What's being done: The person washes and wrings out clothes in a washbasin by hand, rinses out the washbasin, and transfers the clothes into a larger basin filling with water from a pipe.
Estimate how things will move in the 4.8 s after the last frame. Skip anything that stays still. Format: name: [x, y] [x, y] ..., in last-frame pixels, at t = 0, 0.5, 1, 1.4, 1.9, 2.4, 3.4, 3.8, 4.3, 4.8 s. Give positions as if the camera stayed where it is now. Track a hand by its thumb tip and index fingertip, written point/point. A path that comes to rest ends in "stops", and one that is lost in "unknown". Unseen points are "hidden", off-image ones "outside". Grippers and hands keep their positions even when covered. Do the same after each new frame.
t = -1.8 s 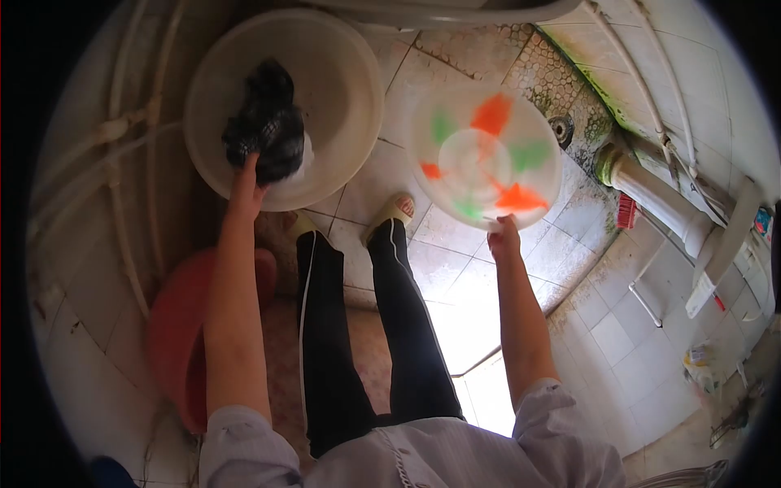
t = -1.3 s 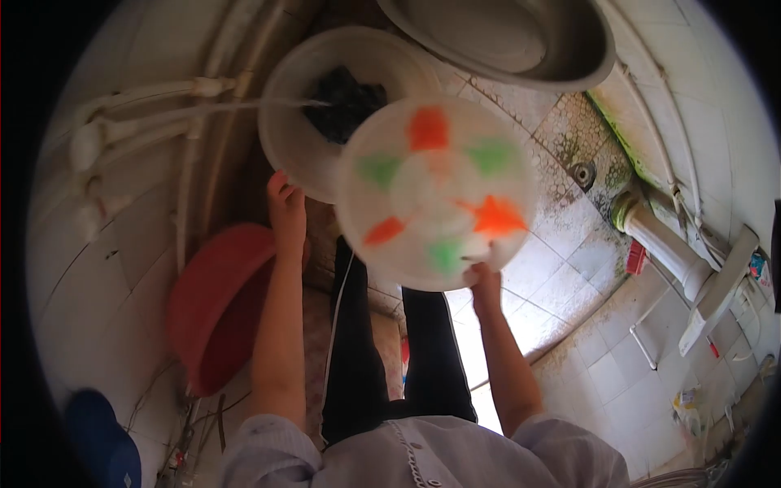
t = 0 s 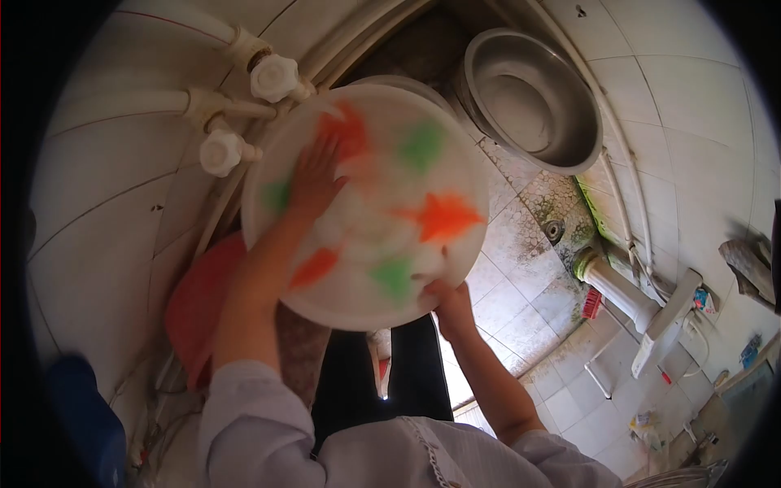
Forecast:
small white basin with orange and green pattern: [365, 207] [411, 254] [448, 285] [535, 244] [485, 233] [481, 228] stops
white tap knob: [273, 77] [273, 77] [273, 77] [273, 77] [273, 77] [273, 77] [249, 75] [252, 72] [275, 73] [275, 73]
left hand: [342, 181]/[341, 148] [351, 278]/[356, 248] [444, 365]/[447, 350] [461, 298]/[462, 280] [401, 265]/[399, 248] [393, 271]/[386, 251] [305, 85]/[262, 72] [293, 111]/[258, 65] [335, 439]/[333, 427] [297, 440]/[294, 430]
right hand: [433, 287]/[426, 273] [466, 341]/[464, 326] [494, 345]/[490, 337] [531, 304]/[517, 296] [491, 271]/[491, 272] [479, 283]/[474, 279] [490, 401]/[490, 392] [501, 409]/[501, 398] [526, 420]/[526, 407] [503, 462]/[508, 447]

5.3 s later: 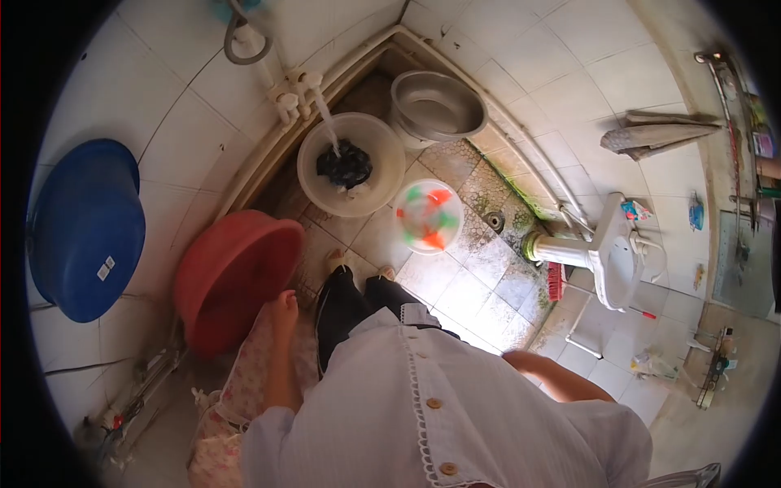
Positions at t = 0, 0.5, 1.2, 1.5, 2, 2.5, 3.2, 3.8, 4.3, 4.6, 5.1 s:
white door with brown paper panel: hidden hidden hidden hidden hidden [534, 424] [534, 424] [542, 445] [522, 416] outside hidden
left hand: [293, 298]/[292, 293] [295, 309]/[295, 304] [298, 314]/[298, 309] [300, 314]/[301, 309] [295, 318]/[295, 314] [288, 325]/[288, 322] [283, 320]/[281, 316] [294, 311]/[290, 307] [302, 307]/[302, 306] [297, 305]/[295, 299] [299, 300]/[297, 293]
right hand: [493, 371]/[501, 375] [494, 366]/[490, 379] [492, 369]/[485, 379] [493, 373]/[485, 383] [488, 360]/[484, 365] [508, 356]/[502, 356] [451, 373]/[444, 371] [452, 436]/[444, 430] [467, 407]/[462, 404] [470, 394]/[467, 395] [474, 302]/[470, 303]

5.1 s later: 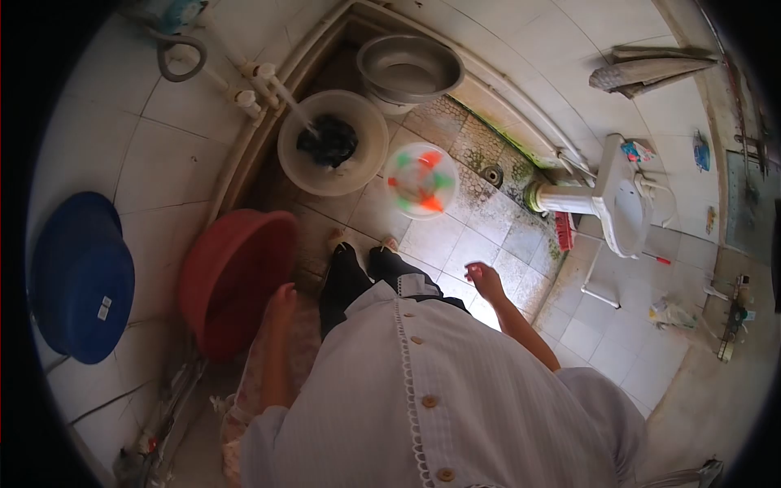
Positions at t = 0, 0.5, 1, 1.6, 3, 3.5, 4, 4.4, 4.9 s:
left hand: [292, 292]/[290, 285] [274, 281]/[265, 271] unknown
right hand: [471, 267]/[468, 268] [630, 421]/[633, 399] unknown

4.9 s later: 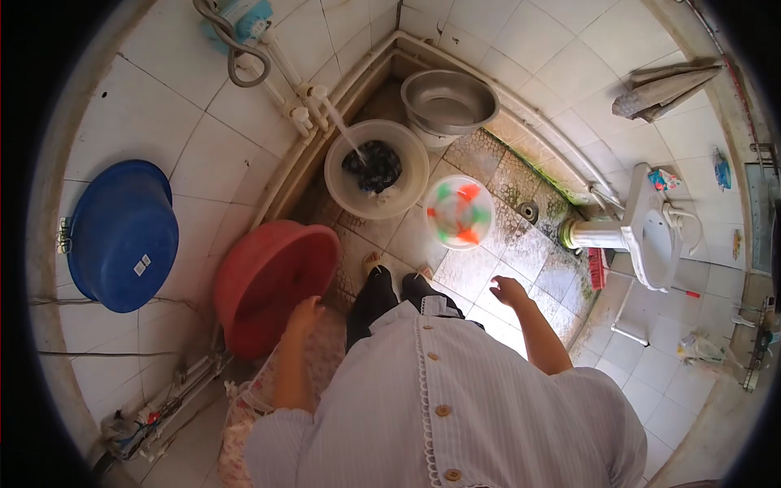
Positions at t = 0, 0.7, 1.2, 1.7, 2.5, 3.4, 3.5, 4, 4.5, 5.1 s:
left hand: [322, 308]/[318, 297] [313, 310]/[308, 304] [318, 319]/[314, 315] [316, 318]/[314, 315] [314, 318]/[312, 317] [312, 314]/[306, 308] [311, 315]/[302, 307] [313, 316]/[301, 306] [312, 314]/[307, 309] [314, 312]/[309, 308]
right hand: [490, 290]/[492, 282] [490, 289]/[490, 288] [484, 293]/[485, 293] [480, 294]/[480, 294] stops

